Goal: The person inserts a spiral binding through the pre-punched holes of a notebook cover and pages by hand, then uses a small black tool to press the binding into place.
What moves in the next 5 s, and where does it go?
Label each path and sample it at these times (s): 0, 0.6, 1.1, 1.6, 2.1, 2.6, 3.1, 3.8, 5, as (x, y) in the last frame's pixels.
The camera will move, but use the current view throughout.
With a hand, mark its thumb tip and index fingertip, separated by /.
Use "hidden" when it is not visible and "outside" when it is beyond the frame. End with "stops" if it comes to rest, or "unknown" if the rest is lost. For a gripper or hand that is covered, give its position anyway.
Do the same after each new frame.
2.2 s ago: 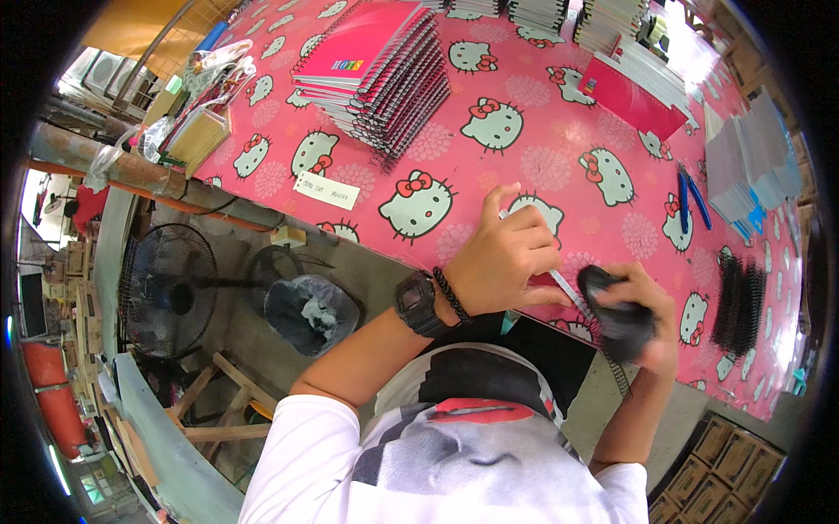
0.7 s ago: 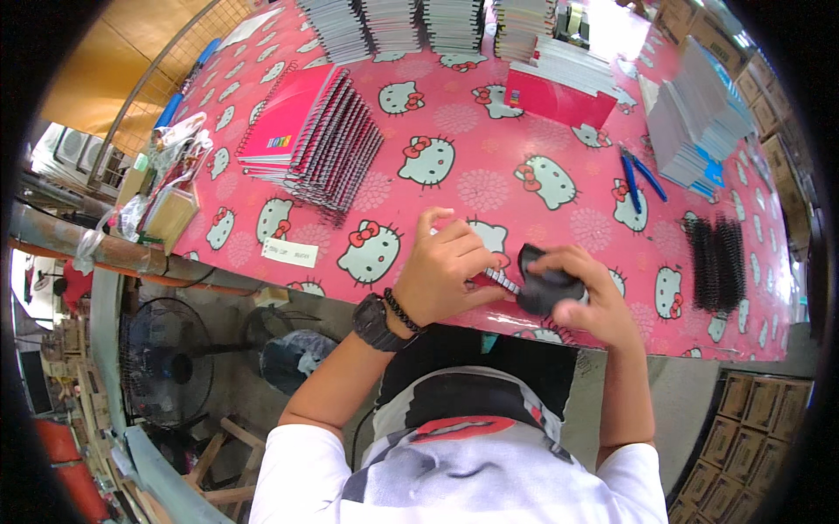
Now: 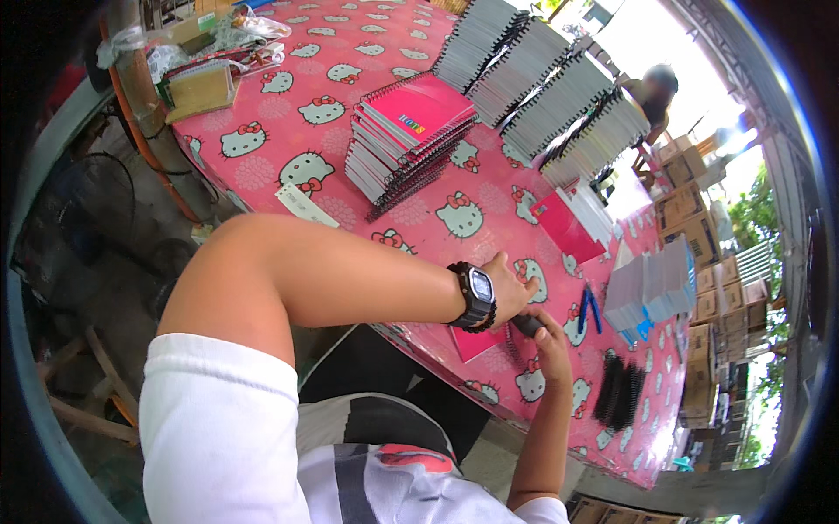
black rubber pad tool: (527, 324) (528, 329) (529, 335) (522, 338) (508, 337) (532, 303) (532, 294) (532, 294) (525, 304)
pink notebook: (478, 338) (470, 348) (491, 342) (477, 339) (474, 337) (514, 328) (525, 325) (515, 326) (419, 120)
black spiral coil: (510, 343) (507, 343) (504, 342) (492, 350) (482, 337) (520, 328) (523, 321) (518, 313) (418, 130)
left hand: (494, 319)/(533, 275) (509, 327)/(524, 309) (482, 339)/(493, 318) (460, 325)/(463, 308) (462, 330)/(464, 313) (500, 311)/(496, 292) (502, 309)/(503, 294) (511, 313)/(513, 303) (469, 92)/(459, 87)
right hand: (542, 328)/(520, 314) (527, 343)/(524, 319) (560, 355)/(529, 328) (530, 363)/(513, 332) (507, 347)/(509, 313) (528, 316)/(553, 294) (518, 324)/(538, 297) (510, 315)/(527, 309) (523, 311)/(539, 290)

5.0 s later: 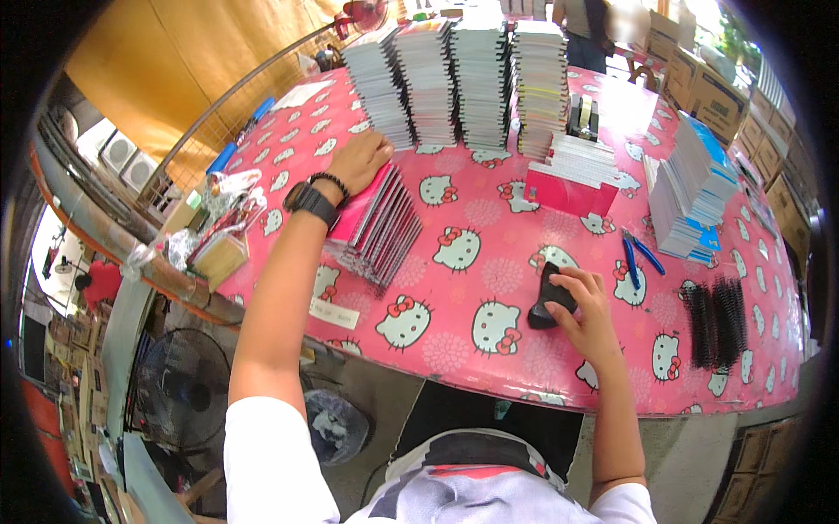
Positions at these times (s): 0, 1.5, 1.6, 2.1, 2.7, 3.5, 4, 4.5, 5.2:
black rubber pad tool: (552, 297) (557, 295) (557, 295) (557, 295) (557, 295) (557, 295) (554, 296) (555, 352) (530, 322)
pink notebook: (566, 193) (502, 314) (501, 315) (490, 332) (489, 332) (484, 334) (482, 334) (487, 339) (494, 327)
black spiral coil: hidden (696, 307) (696, 308) (574, 338) (571, 337) (564, 366) (558, 368) (541, 360) (529, 345)
left hand: (392, 146)/(386, 145) (492, 313)/(526, 301) (490, 316)/(524, 303) (505, 337)/(517, 321) (508, 339)/(508, 325) (531, 360)/(529, 340) (522, 373)/(522, 350) (503, 356)/(498, 336) (487, 330)/(476, 300)
right hand: (554, 305)/(559, 276) (690, 309)/(698, 298) (690, 309)/(698, 297) (576, 345)/(571, 324) (565, 345)/(558, 326) (561, 319)/(563, 280) (546, 329)/(552, 289) (555, 371)/(542, 339) (533, 332)/(521, 317)

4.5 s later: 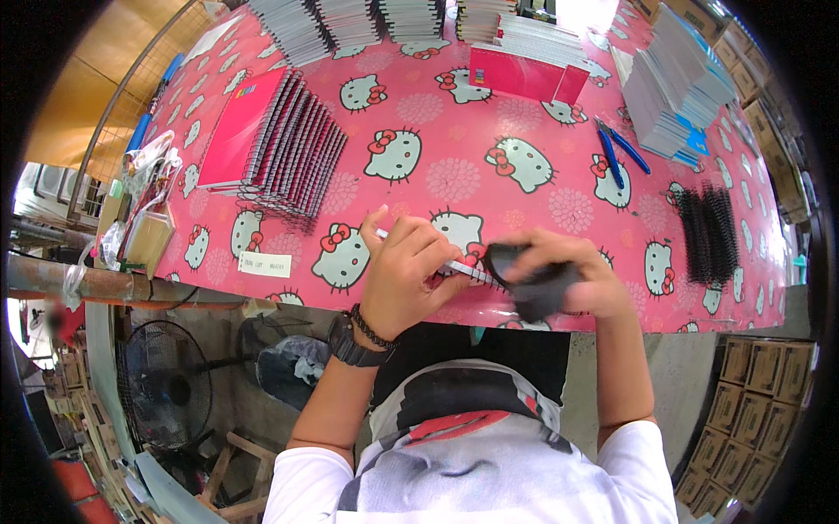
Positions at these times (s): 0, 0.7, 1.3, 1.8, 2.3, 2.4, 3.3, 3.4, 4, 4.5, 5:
black rubber pad tool: (532, 280) (494, 245) (464, 217) (548, 184) (548, 184) (548, 184) (548, 184) (548, 184) (548, 184) (521, 184) (519, 182)
pink notebook: (442, 263) (449, 247) (455, 251) (474, 238) (465, 249) (461, 255) (434, 232) (434, 232) (446, 231) (246, 138) (232, 128)
black spiral coil: (514, 286) (496, 268) (501, 260) (494, 234) (498, 247) (494, 250) (462, 225) (465, 225) (471, 217) (219, 128) hidden
left hand: (465, 283)/(455, 260) (440, 253)/(419, 218) (429, 241)/(419, 224) (470, 238)/(460, 221) (459, 255)/(448, 236) (460, 259)/(449, 240) (441, 235)/(421, 218) (440, 234)/(420, 217) (409, 213)/(393, 204) (207, 168)/(186, 172) (219, 183)/(195, 160)
right hand: (534, 303)/(511, 258) (499, 254)/(480, 233) (467, 219)/(460, 217) (478, 246)/(482, 202) (463, 256)/(482, 234) (464, 256)/(485, 238) (456, 236)/(455, 214) (450, 239)/(455, 215) (457, 245)/(474, 184) (503, 218)/(520, 161) (543, 78)/(547, 64)

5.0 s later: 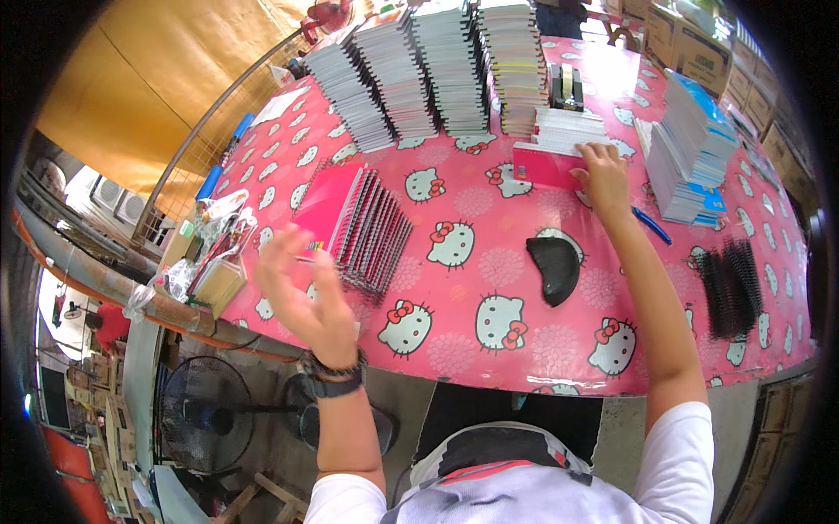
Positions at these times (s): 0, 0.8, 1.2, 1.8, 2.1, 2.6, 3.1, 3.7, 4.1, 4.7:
black rubber pad tool: (556, 267) (556, 267) (556, 267) (556, 267) (556, 267) (556, 267) (556, 267) (556, 267) (552, 273) (569, 289)
pink notebook: (551, 168) (515, 317) (542, 323) (542, 319) (544, 320) (548, 319) (546, 318) (543, 321) (539, 321) (534, 322)
black spiral coil: hidden hidden hidden (701, 273) (708, 287) (601, 327) (594, 329) (579, 344) (582, 361) (581, 371)
left hand: (320, 256)/(302, 235) (485, 320)/(478, 301) (519, 335)/(536, 320) (523, 330)/(538, 318) (527, 327)/(538, 314) (529, 326)/(537, 314) (528, 327)/(534, 317) (558, 348)/(555, 326) (555, 357)/(552, 335) (534, 350)/(528, 328)
right hand: (577, 167)/(580, 153) (538, 309)/(544, 295) (623, 280)/(620, 273) (695, 275)/(701, 265) (715, 261)/(716, 249) (591, 336)/(582, 320) (591, 339)/(580, 325) (575, 344)/(569, 306) (567, 299)/(547, 262) (566, 323)/(564, 282)

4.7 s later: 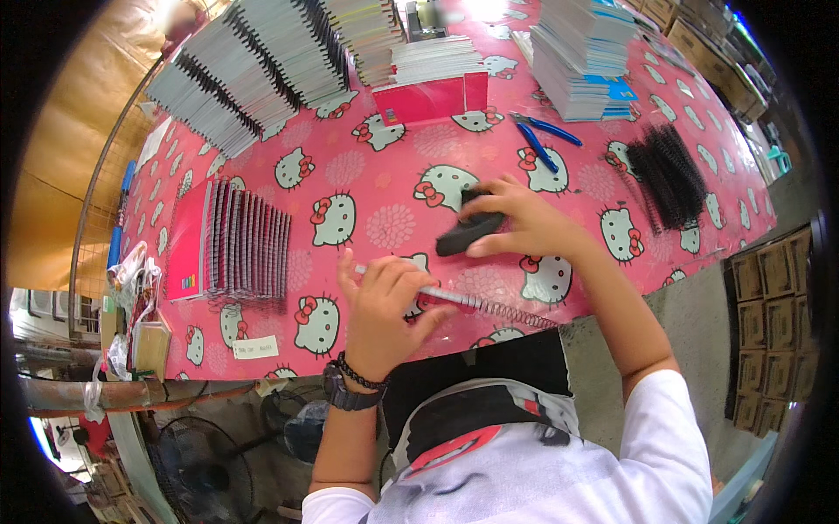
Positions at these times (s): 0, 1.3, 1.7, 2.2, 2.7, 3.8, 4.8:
black rubber pad tool: (471, 227) (409, 267) (460, 208) (494, 202) (468, 243) (436, 266) (458, 230)
pink notebook: (419, 288) (399, 301) (424, 296) (461, 323) (428, 289) (435, 314) (423, 303)
black spiral coil: (514, 313) (436, 312) (422, 266) (462, 277) (437, 278) (440, 308) (424, 293)
left hand: (452, 306)/(435, 287) (406, 289)/(366, 249) (402, 283)/(367, 246) (451, 333)/(432, 295) (410, 292)/(388, 256) (386, 293)/(387, 263) (417, 306)/(406, 289)
right hand: (480, 265)/(464, 220) (442, 297)/(430, 277) (468, 244)/(480, 220) (493, 229)/(499, 190) (474, 263)/(461, 232) (443, 296)/(433, 261) (440, 298)/(417, 268)

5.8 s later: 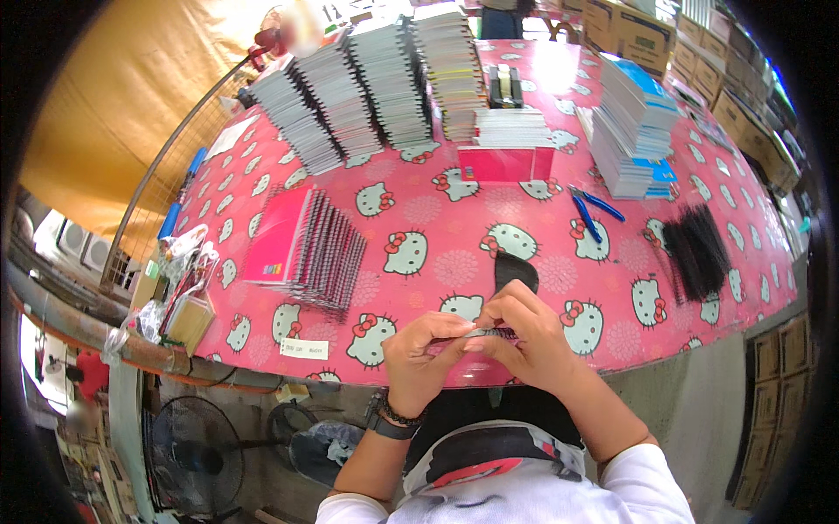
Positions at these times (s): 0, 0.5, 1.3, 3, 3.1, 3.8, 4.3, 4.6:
pink notebook: (472, 342) (285, 298) (273, 239) (274, 236) stops
pink notebook: (499, 164) (499, 164) (499, 164) (499, 164) (499, 164) (499, 165) (450, 269) (454, 344)
black spiral coil: (482, 333) (301, 278) (297, 237) (295, 244) (296, 245) (294, 233) stops
left hand: (470, 340)/(459, 329) (220, 241)/(233, 235) (226, 264)/(248, 241) (229, 262)/(255, 242) (229, 263)/(255, 242) (223, 354)/(214, 339) (414, 311)/(382, 280) (446, 348)/(428, 324)
right hand: (474, 343)/(483, 321) (488, 275)/(491, 260) (307, 171)/(303, 180) (305, 186)/(311, 178) (305, 186)/(312, 178) (488, 152)/(486, 137) (480, 260)/(486, 246) (480, 328)/(480, 311)

